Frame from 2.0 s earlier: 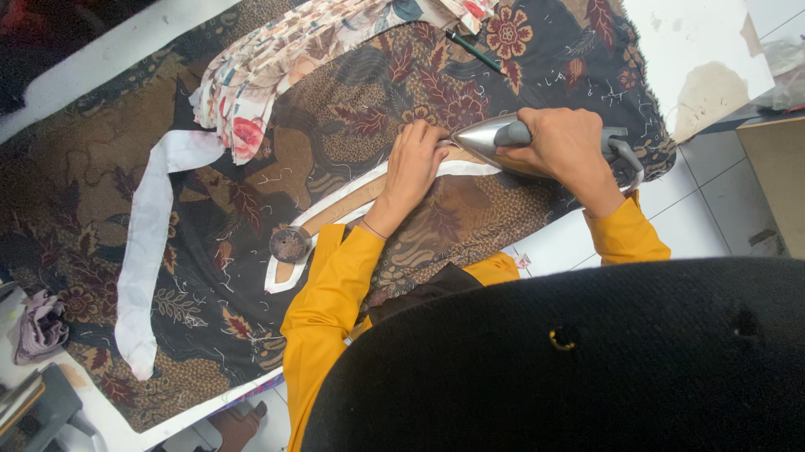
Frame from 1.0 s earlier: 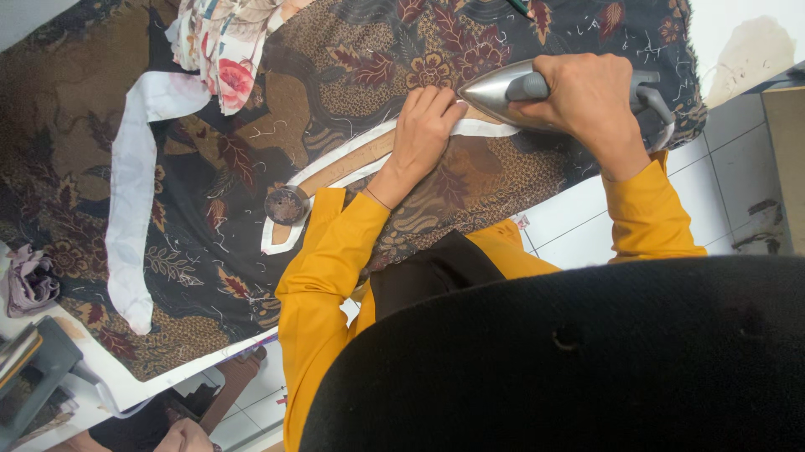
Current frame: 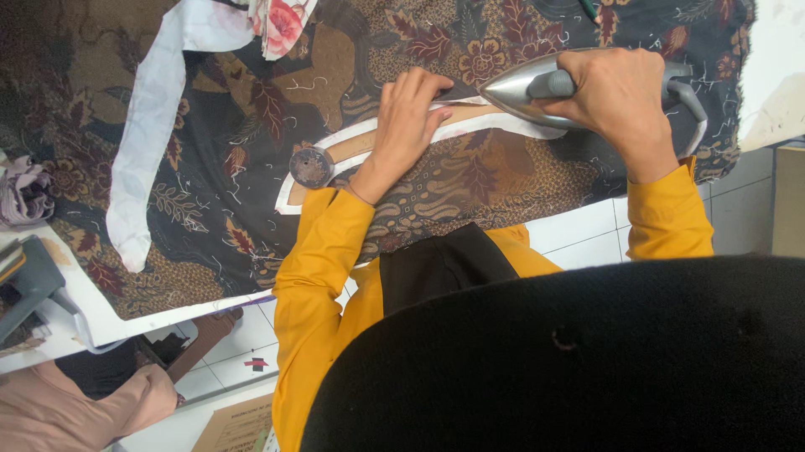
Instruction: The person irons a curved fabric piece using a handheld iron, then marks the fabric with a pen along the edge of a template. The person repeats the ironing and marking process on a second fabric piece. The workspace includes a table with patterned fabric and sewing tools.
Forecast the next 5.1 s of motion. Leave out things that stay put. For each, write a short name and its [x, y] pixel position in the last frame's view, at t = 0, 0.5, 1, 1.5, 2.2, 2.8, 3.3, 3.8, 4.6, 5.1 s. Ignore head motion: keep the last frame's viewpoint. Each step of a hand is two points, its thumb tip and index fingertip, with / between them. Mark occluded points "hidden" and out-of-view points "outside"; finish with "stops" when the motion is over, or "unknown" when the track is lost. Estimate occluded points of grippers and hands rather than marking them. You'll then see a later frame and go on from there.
silver and grey iron: [572, 92] [575, 85] [573, 75] [562, 72] [532, 65] [486, 67] [475, 59] [445, 62] [410, 65] [377, 72]
curved fabric piece with cardboard template: [443, 119] [459, 110] [463, 110] [446, 111] [414, 110] [394, 112] [381, 106] [361, 111] [339, 113] [331, 120]
left hand: [451, 112]/[448, 85] [463, 105]/[463, 81] [463, 100]/[469, 92] [440, 106]/[441, 99] [400, 107]/[397, 101] [383, 109]/[375, 91] [367, 102]/[359, 101] [340, 112]/[333, 104] [309, 121]/[298, 113] [301, 122]/[292, 119]
right hand: [540, 102]/[569, 86] [544, 99]/[572, 80] [539, 85]/[565, 67] [522, 89]/[557, 69] [499, 86]/[526, 66] [454, 90]/[479, 63] [441, 76]/[467, 52] [418, 84]/[432, 54] [388, 86]/[404, 58] [356, 90]/[365, 63]

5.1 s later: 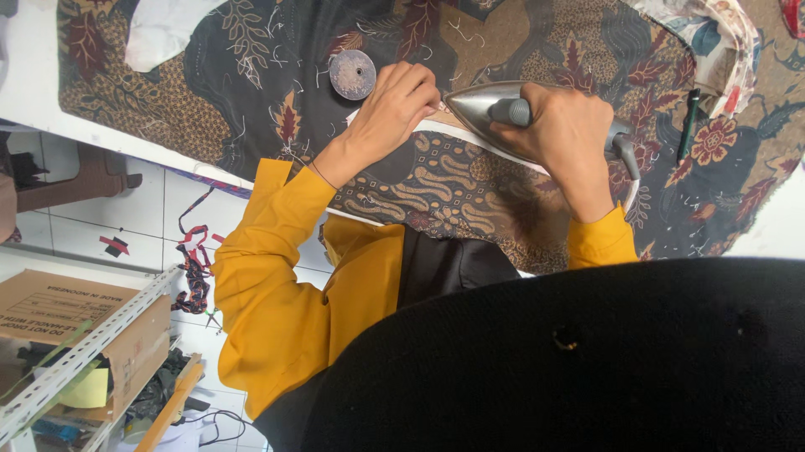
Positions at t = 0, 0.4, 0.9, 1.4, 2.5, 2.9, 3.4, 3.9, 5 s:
silver and grey iron: [528, 123] [528, 121] [506, 108] [512, 107] [492, 89] [480, 79] [480, 79] [476, 70] [460, 50]
left hand: [433, 110]/[432, 104] [419, 105]/[416, 97] [410, 108]/[410, 80] [408, 106]/[405, 99] [395, 105]/[392, 96] [381, 111]/[375, 99] [381, 116]/[377, 96] [378, 122]/[383, 103] [374, 134]/[367, 114]
right hand: [498, 122]/[526, 110] [496, 121]/[523, 107] [474, 111]/[500, 93] [476, 111]/[503, 91] [460, 100]/[483, 75] [450, 100]/[467, 68] [448, 102]/[470, 67] [446, 95]/[472, 63] [441, 89]/[458, 50]

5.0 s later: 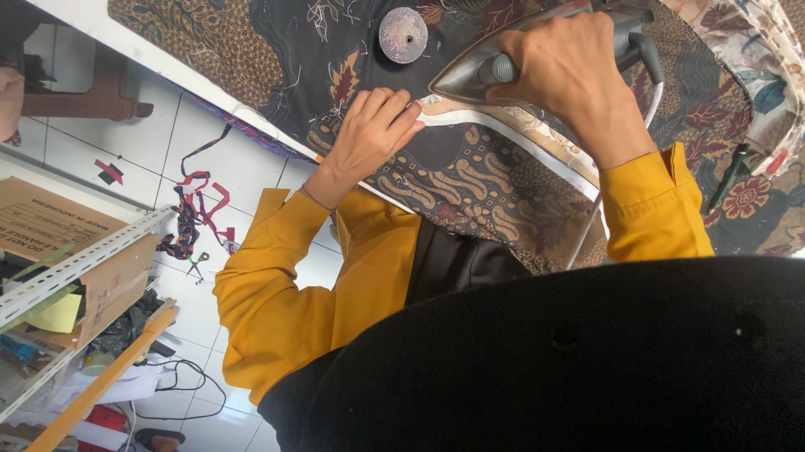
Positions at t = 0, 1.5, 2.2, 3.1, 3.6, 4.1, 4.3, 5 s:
silver and grey iron: [526, 60] [520, 154] [741, 289] hidden hidden hidden hidden hidden
dark green pen: [727, 180] [727, 180] [727, 180] [657, 257] [624, 294] [606, 288] stops
curved fabric piece with cardboard template: [518, 128] [493, 120] [561, 192] [543, 190] [533, 182] [529, 178] stops
left hand: [419, 126]/[419, 103] [394, 132]/[411, 119] [395, 166]/[412, 164] [609, 262]/[621, 266] [605, 261]/[613, 262] stops
right hand: [496, 95]/[523, 61] [476, 187]/[502, 160] [753, 283]/[770, 294] unknown

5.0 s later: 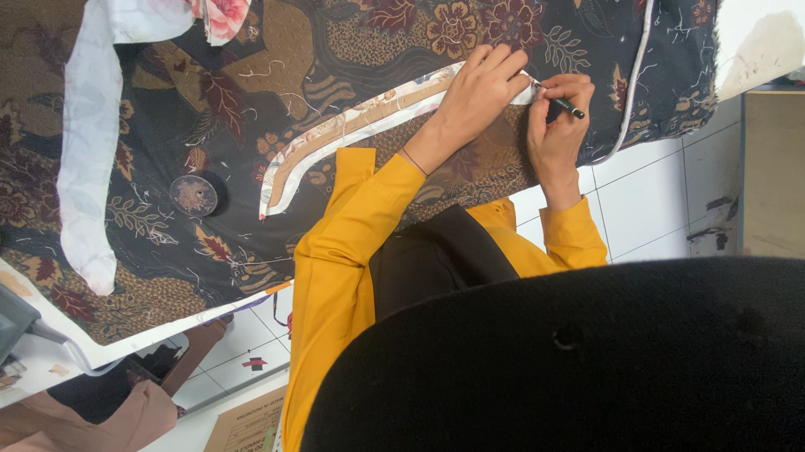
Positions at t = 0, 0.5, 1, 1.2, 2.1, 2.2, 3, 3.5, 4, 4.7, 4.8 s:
dark green pen: [561, 103] [563, 101] [559, 103] [564, 101] [557, 104] [563, 102] [542, 90] [547, 87] [538, 86] [537, 79] [531, 82]
curved fabric piece with cardboard template: [385, 108] [385, 108] [384, 109] [385, 109] [383, 109] [383, 109] [379, 111] [379, 109] [374, 114] stops
left hand: [514, 90]/[522, 81] [515, 89]/[524, 80] [515, 88]/[521, 81] [515, 88]/[522, 80] [513, 88]/[519, 81] [514, 88]/[522, 81] [504, 77]/[503, 75] [504, 77]/[504, 75] [471, 81]/[469, 78] [464, 70]/[466, 69] [466, 72]/[465, 70]
right hand: [544, 96]/[551, 95] [545, 92]/[554, 92] [539, 97]/[546, 96] [539, 96]/[547, 94] [537, 97]/[545, 96] [538, 97]/[546, 96] [522, 88]/[531, 86] [523, 86]/[534, 83] [515, 84]/[523, 80] [508, 78]/[516, 73] [506, 81]/[514, 77]

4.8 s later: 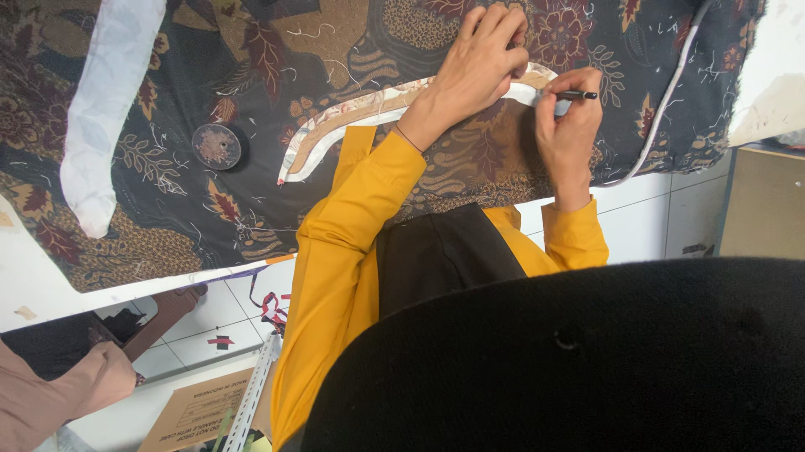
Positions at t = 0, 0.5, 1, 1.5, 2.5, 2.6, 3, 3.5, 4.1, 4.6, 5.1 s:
dark green pen: [571, 95] [545, 88] [526, 84] [504, 86] [429, 99] [393, 109] [403, 104] [391, 104] [369, 100] [337, 120] [317, 142]
curved fabric piece with cardboard template: [405, 102] [450, 91] [448, 87] [443, 89] [392, 102] [429, 92] [429, 89] [416, 91] [404, 89] [391, 89] [389, 88]
left hand: [511, 75]/[512, 72] [447, 83]/[450, 82] [443, 83]/[443, 82] [440, 80]/[443, 72] [371, 112]/[371, 109] [371, 113]/[371, 108] [369, 109]/[365, 102] [359, 107]/[356, 101] [302, 145]/[303, 135] [289, 163]/[285, 147] [284, 159]/[285, 148]
right hand: [548, 90]/[558, 87] [526, 87]/[533, 83] [504, 81]/[511, 77] [482, 85]/[489, 79] [414, 102]/[419, 96] [394, 108]/[397, 102] [397, 105]/[400, 97] [381, 107]/[384, 99] [350, 110]/[352, 104] [326, 128]/[323, 121] [308, 148]/[306, 141]

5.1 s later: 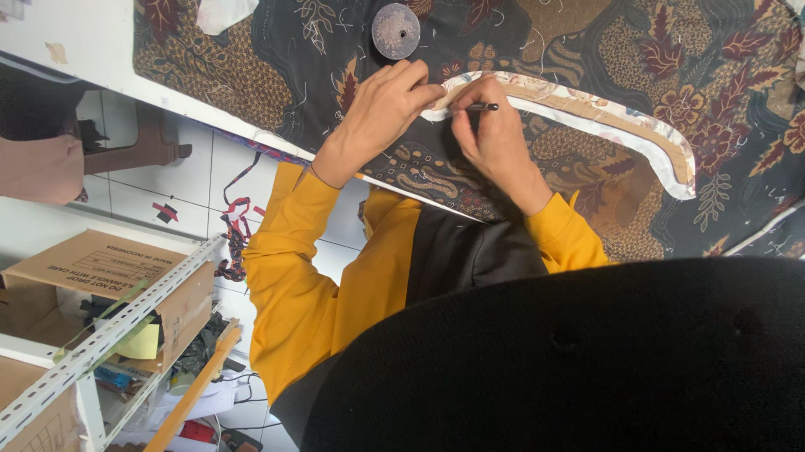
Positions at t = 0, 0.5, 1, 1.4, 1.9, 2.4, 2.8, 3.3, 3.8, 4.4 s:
dark green pen: [475, 107] [481, 122] [458, 123] [456, 124] [459, 124] [479, 129] [471, 127] [468, 125] [479, 118] [486, 116]
right hand: [460, 106]/[469, 100] [458, 118]/[469, 113] [440, 120]/[448, 115] [438, 121]/[447, 117] [441, 120]/[448, 115] [455, 122]/[467, 118] [448, 122]/[459, 118] [446, 121]/[457, 117] [459, 115]/[470, 109] [467, 113]/[479, 107]

